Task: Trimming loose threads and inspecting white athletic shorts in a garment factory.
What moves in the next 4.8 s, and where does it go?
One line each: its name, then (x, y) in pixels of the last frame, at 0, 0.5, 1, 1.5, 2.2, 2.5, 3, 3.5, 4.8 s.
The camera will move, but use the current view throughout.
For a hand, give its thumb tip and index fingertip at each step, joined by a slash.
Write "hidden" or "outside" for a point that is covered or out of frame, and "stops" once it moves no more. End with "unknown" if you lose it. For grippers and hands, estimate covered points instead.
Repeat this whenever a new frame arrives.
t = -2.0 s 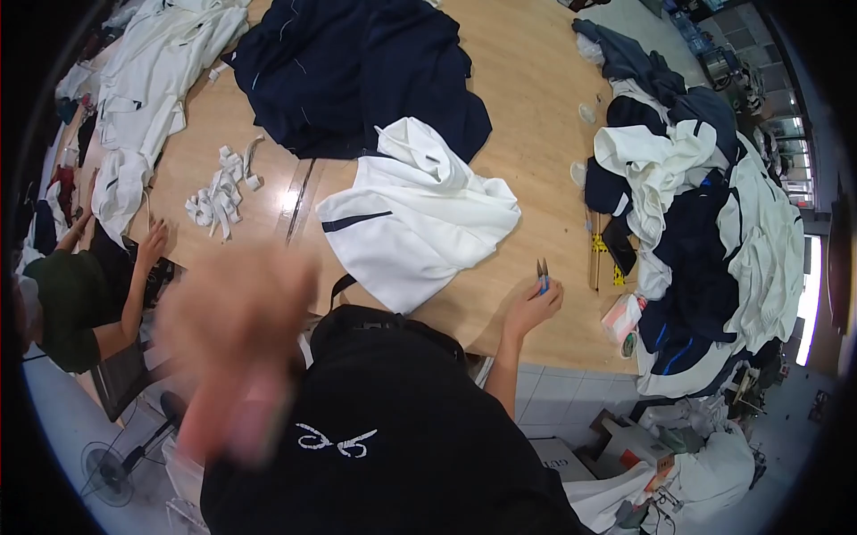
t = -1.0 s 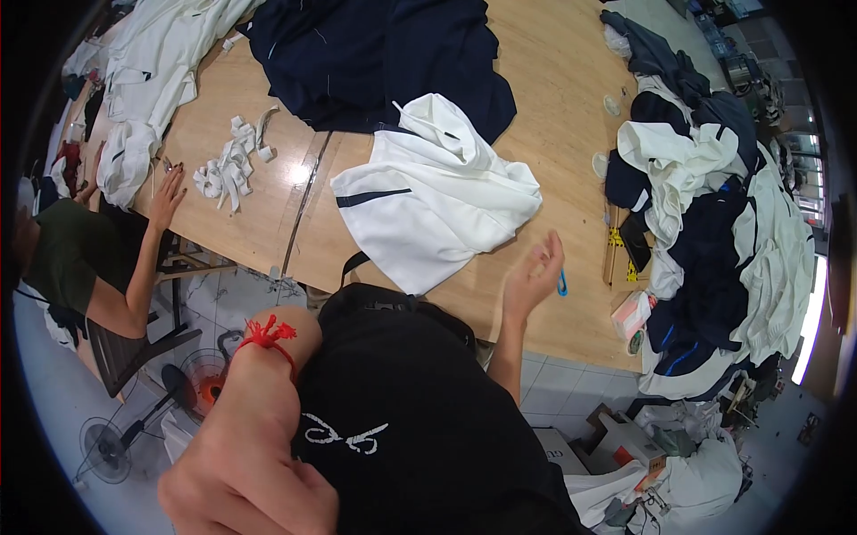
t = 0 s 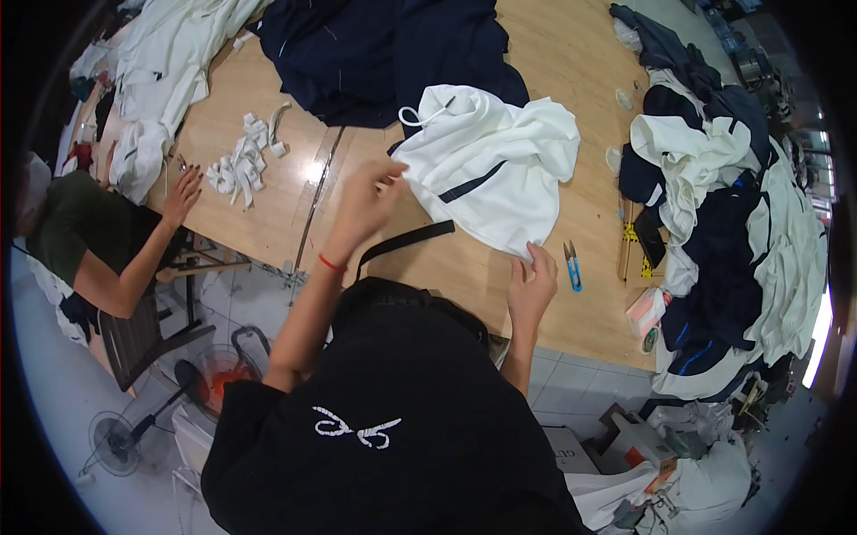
white athletic shorts with navy stripes: (489, 167) (494, 184) (484, 220) (508, 195) (520, 215) (527, 227) (517, 207) (534, 199) (539, 201)
blue thread snips: (573, 266) (573, 266) (573, 266) (573, 266) (573, 266) (570, 267) (566, 268) (540, 274) (534, 274)
left hand: (404, 185)/(405, 171) (406, 175)/(433, 175) (391, 194)/(387, 216) (366, 153)/(422, 142) (476, 268)/(476, 247) (498, 284)/(509, 278) (489, 192)/(500, 158) (499, 227)/(500, 173) (503, 234)/(504, 179)
right hand: (521, 260)/(532, 246) (580, 263)/(575, 247) (618, 275)/(606, 268) (586, 262)/(579, 246) (562, 261)/(546, 255) (579, 243)/(572, 233) (566, 279)/(572, 271) (517, 266)/(546, 259) (517, 260)/(530, 267)

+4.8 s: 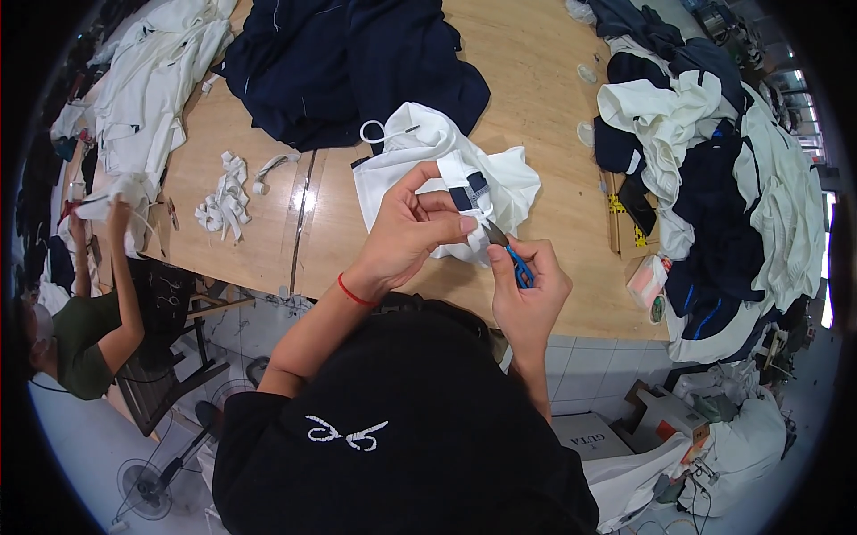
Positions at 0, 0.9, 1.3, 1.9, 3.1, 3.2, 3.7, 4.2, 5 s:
white athletic shorts with navy stripes: (455, 171) (447, 173) (449, 186) (448, 175) (471, 198) (464, 195) (466, 197) (487, 191) (494, 184)
blue thread snips: (513, 257) (519, 266) (592, 266) (559, 255) (635, 288) (631, 290) (613, 268) (617, 264) (563, 244)
left hand: (470, 222)/(464, 169) (453, 198)/(471, 180) (517, 267)/(524, 209) (482, 241)/(487, 213) (389, 185)/(384, 156) (362, 189)/(351, 169) (394, 172)/(385, 157) (465, 201)/(467, 185) (476, 253)/(479, 239)
right hand: (491, 246)/(507, 251) (507, 244)/(508, 246) (574, 242)/(572, 254) (548, 246)/(554, 256) (637, 268)/(642, 260) (632, 272)/(634, 264) (605, 251)/(601, 240) (606, 251)/(599, 240) (545, 230)/(555, 221)

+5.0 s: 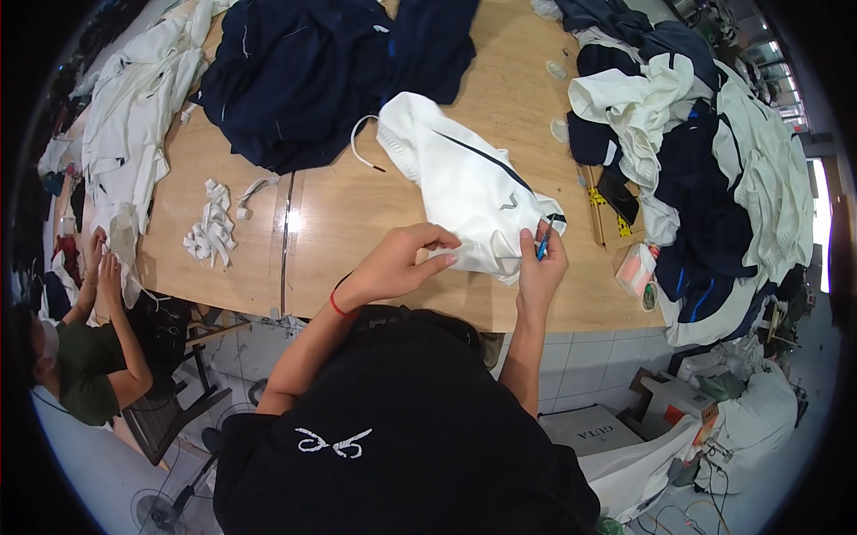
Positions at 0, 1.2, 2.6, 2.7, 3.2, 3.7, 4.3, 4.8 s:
white athletic shorts with navy stripes: (469, 190) (442, 212) (447, 210) (462, 216) (464, 218) (458, 211) (453, 204) (452, 206)
blue thread snips: (544, 242) (581, 246) (581, 245) (589, 254) (578, 259) (511, 244) (499, 266) (532, 240)
left hand: (455, 259)/(457, 246) (323, 199)/(338, 215) (359, 212)/(371, 196) (387, 235)/(385, 234) (470, 236)/(475, 239) (429, 199)/(441, 179) (456, 241)/(465, 218) (461, 253)/(464, 243)
right hand: (524, 230)/(534, 219) (571, 248)/(562, 238) (568, 245)/(557, 237) (572, 246)/(561, 242) (566, 243)/(551, 235) (514, 252)/(517, 245) (479, 260)/(500, 261) (525, 248)/(531, 242)

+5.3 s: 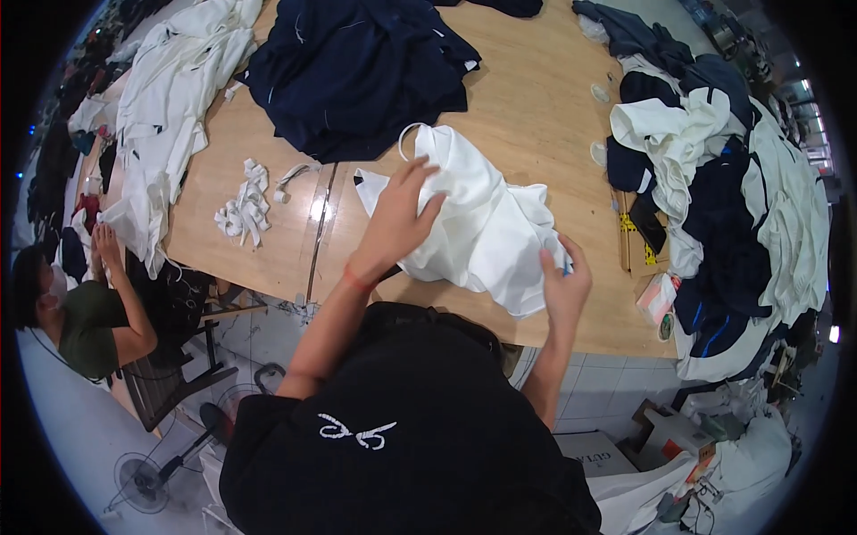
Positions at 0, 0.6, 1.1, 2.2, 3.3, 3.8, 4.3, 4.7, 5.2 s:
white athletic shorts with navy stripes: (475, 225) (475, 227) (477, 228) (483, 218) (482, 225) (467, 224) (479, 189) (479, 229) (462, 231)
blue thread snips: (568, 266) (574, 259) (636, 310) (607, 291) (593, 286) (554, 223) (598, 276) (597, 283) hidden
left hand: (434, 200)/(433, 176) (458, 172)/(450, 163) (381, 199)/(380, 183) (358, 170)/(349, 152) (441, 244)/(453, 234) (392, 222)/(388, 206) (370, 197)/(367, 185) (373, 204)/(394, 201) (302, 189)/(325, 176)
right hand: (550, 252)/(560, 245) (567, 250)/(572, 244) (627, 293)/(625, 290) (591, 274)/(588, 275) (585, 264)/(597, 256) (537, 215)/(539, 223) (587, 257)/(583, 257) (591, 272)/(584, 265) (637, 283)/(628, 272)

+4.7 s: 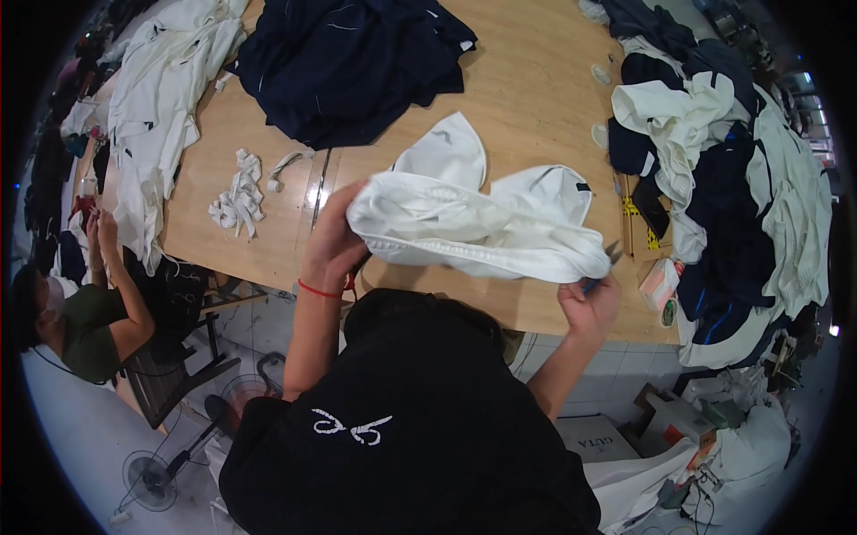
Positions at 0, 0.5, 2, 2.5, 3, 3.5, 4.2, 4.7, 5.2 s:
white athletic shorts with navy stripes: (479, 214) (462, 218) (469, 218) (468, 219) (473, 219) (473, 218) (473, 212) (470, 167) (468, 196)
blue thread snips: (601, 270) hidden (591, 257) (580, 248) (548, 247) (565, 252) (611, 211) (624, 214) (578, 247)
left hand: (369, 189)/(391, 185) (294, 177)/(317, 162) (370, 181)/(363, 191) (372, 181)/(364, 190) (446, 192)/(447, 171) (427, 249)/(435, 248) (382, 166)/(387, 143) (356, 181)/(369, 158) (393, 234)/(394, 212)
right hand: (594, 258)/(587, 251) (642, 272)/(633, 261) (574, 251)/(576, 239) (563, 250)/(565, 237) (530, 251)/(536, 241) (539, 251)/(547, 242) (594, 201)/(603, 190) (611, 206)/(616, 193) (563, 256)/(564, 241)

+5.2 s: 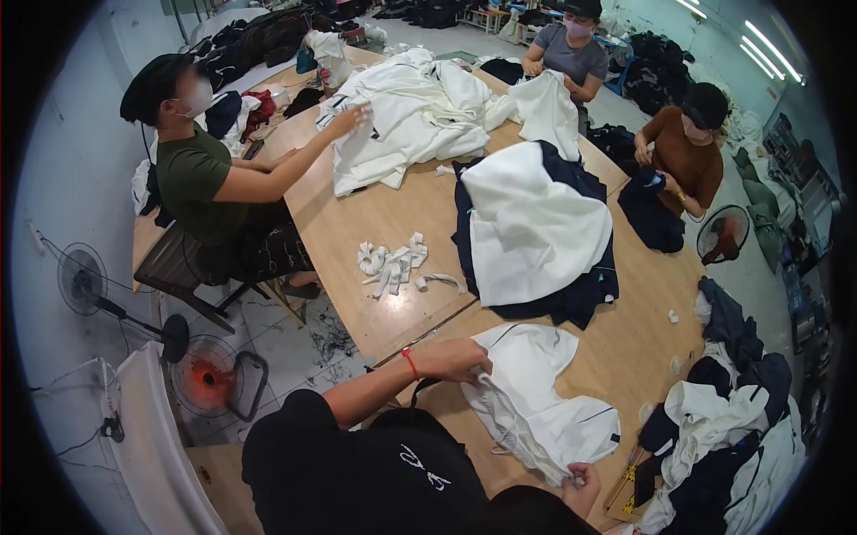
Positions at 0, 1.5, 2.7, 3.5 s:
blue thread snips: (577, 480) (584, 457) (574, 449) (576, 458)
left hand: (476, 389)/(488, 375) (504, 348)/(492, 344) (497, 341)/(490, 338) (508, 351)/(506, 332)
right hand: (562, 481)/(571, 471) (585, 446)/(585, 445) (575, 442)/(584, 442) (572, 444)/(590, 447)

